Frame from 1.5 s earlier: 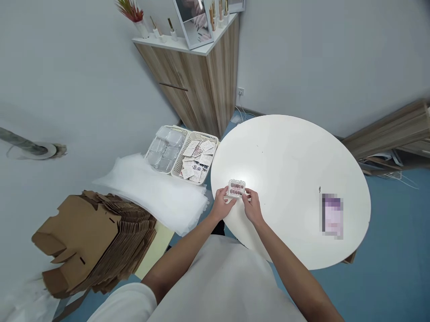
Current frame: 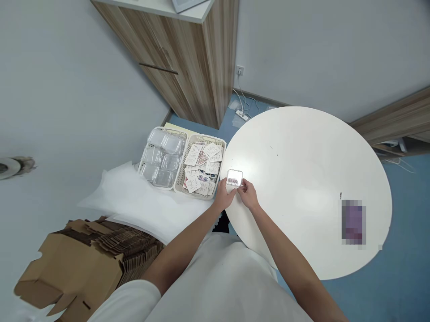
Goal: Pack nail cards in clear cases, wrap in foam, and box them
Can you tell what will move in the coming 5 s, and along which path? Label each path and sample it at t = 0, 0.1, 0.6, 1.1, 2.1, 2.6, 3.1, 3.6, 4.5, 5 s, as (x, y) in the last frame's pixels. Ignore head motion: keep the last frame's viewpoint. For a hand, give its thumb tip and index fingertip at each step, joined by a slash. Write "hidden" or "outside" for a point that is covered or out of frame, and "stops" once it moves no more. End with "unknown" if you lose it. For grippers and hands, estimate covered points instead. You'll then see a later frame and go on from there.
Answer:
white foam sheet: hidden (151, 205) (151, 205) (151, 205) (152, 207) (147, 215) (149, 215) (208, 206) (285, 217) (287, 214)
left hand: (234, 189)/(227, 178) (234, 189)/(227, 178) (238, 200)/(229, 186) (218, 238)/(213, 227) (183, 238)/(177, 226) (168, 228)/(173, 231) (173, 233)/(179, 231) (194, 222)/(192, 213) (269, 227)/(265, 217) (270, 231)/(271, 218)
right hand: (240, 189)/(240, 181) (240, 189)/(242, 180) (250, 205)/(251, 193) (235, 226)/(231, 219) (186, 218)/(180, 216) (172, 238)/(172, 229) (178, 224)/(181, 223) (225, 223)/(231, 213) (312, 234)/(312, 233) (308, 239)/(309, 229)

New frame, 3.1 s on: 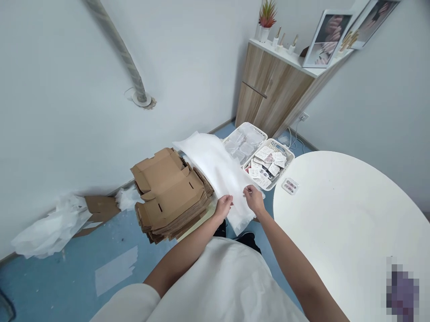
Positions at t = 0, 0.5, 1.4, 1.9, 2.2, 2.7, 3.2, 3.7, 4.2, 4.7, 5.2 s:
clear plastic case with nail card: (290, 186) (290, 186) (290, 186) (290, 186) (290, 186) (290, 186) (290, 186) (290, 185) (315, 208) (331, 259) (323, 263)
white foam sheet: (220, 174) (269, 192) (323, 247) (325, 245) (321, 243) (321, 241) (318, 243) stops
left hand: (232, 197)/(233, 200) (254, 197)/(247, 192) (310, 242)/(306, 232) (309, 247)/(312, 236) (308, 250)/(313, 239) (308, 250)/(314, 239) (298, 208)/(294, 196) (284, 193)/(282, 183) (304, 211)/(306, 204) (322, 261)/(324, 256) (313, 269)/(320, 260)
right hand: (245, 190)/(245, 192) (293, 206)/(294, 203) (352, 275)/(351, 276) (347, 277)/(348, 269) (339, 276)/(338, 265) (341, 276)/(339, 265) (315, 223)/(315, 214) (294, 201)/(296, 191) (320, 227)/(322, 216) (340, 284)/(334, 268) (325, 285)/(328, 272)

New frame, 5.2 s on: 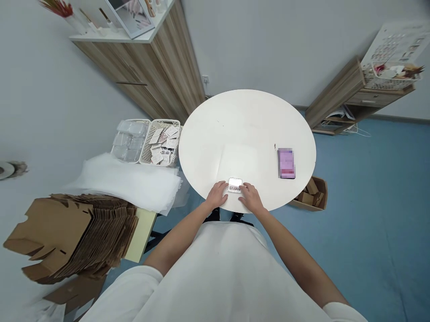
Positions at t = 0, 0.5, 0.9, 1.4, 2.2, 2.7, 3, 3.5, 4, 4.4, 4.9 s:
left hand: (227, 195)/(229, 185) (226, 198)/(232, 187) (229, 195)/(232, 188) (230, 196)/(232, 192) (224, 177)/(224, 177) (231, 186)/(235, 181) (230, 193)/(236, 185) (229, 192)/(236, 185) (231, 195)/(238, 186) (232, 197)/(237, 186) (225, 195)/(220, 182)
right hand: (241, 198)/(239, 188) (240, 192)/(238, 191) (238, 195)/(237, 191) (241, 197)/(238, 192) (246, 180)/(241, 180) (247, 179)/(242, 179) (257, 184)/(262, 179) (249, 184)/(261, 183) (241, 183)/(241, 182) (239, 186)/(236, 181) (237, 191)/(237, 179)

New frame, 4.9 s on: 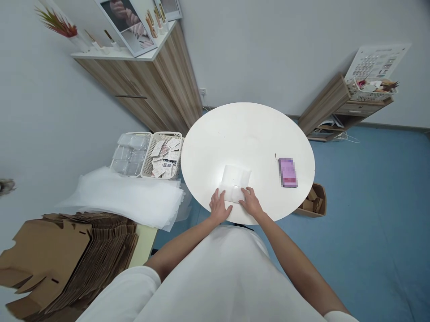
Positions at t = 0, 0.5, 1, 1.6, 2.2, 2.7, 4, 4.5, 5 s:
clear plastic case with nail card: hidden hidden hidden hidden hidden hidden (239, 190) (238, 189) (211, 175)
white foam sheet: (234, 183) (233, 184) (236, 183) (236, 183) (237, 184) (237, 194) (239, 190) (238, 190) (212, 175)
left hand: (231, 206)/(225, 193) (227, 195)/(215, 192) (235, 200)/(234, 200) (235, 202)/(236, 193) (234, 206)/(237, 194) (232, 208)/(237, 200) (232, 191)/(229, 186) (231, 192)/(230, 188) (207, 181)/(206, 176)
right hand: (241, 201)/(241, 189) (240, 202)/(239, 190) (238, 202)/(238, 190) (241, 195)/(241, 189) (236, 206)/(237, 197) (239, 210)/(237, 203) (248, 196)/(248, 193) (245, 195)/(245, 189) (218, 180)/(219, 174)

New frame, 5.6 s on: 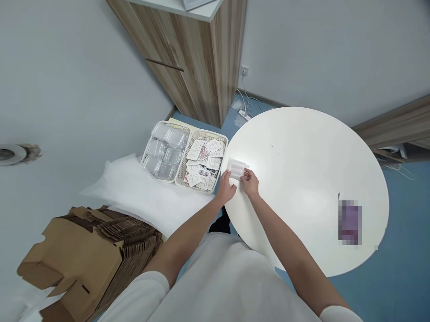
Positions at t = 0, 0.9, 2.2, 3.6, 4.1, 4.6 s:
brown cardboard box blank: (73, 264) (73, 264) (83, 256) (59, 271) (82, 280) (202, 246)
left hand: (233, 185)/(231, 172) (234, 193)/(232, 180) (98, 301)/(91, 291) outside/(80, 308) outside (170, 291)/(172, 273)
right hand: (243, 178)/(245, 170) (249, 195)/(252, 185) (121, 249)/(116, 238) (87, 279)/(96, 249) (98, 279)/(104, 254) (266, 284)/(260, 251)

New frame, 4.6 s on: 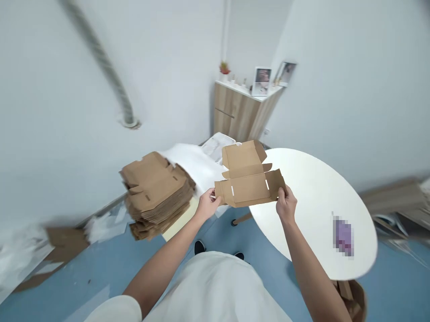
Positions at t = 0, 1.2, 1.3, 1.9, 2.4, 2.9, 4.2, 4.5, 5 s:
brown cardboard box blank: (247, 177) (302, 209) (300, 207) (300, 206) (301, 208) (306, 209) (299, 208) stops
left hand: (220, 199)/(221, 193) (274, 204)/(274, 200) (274, 203)/(274, 196) (279, 226)/(284, 219) (279, 221)/(284, 221) (284, 222)/(296, 209) (272, 216)/(265, 197) (267, 211)/(265, 202) (281, 212)/(275, 208)
right hand: (283, 191)/(279, 185) (317, 239)/(314, 232) (316, 238)/(316, 232) (316, 220)/(320, 217) (313, 213)/(311, 209) (315, 219)/(310, 213) (291, 233)/(296, 212) (291, 234)/(296, 212) unknown

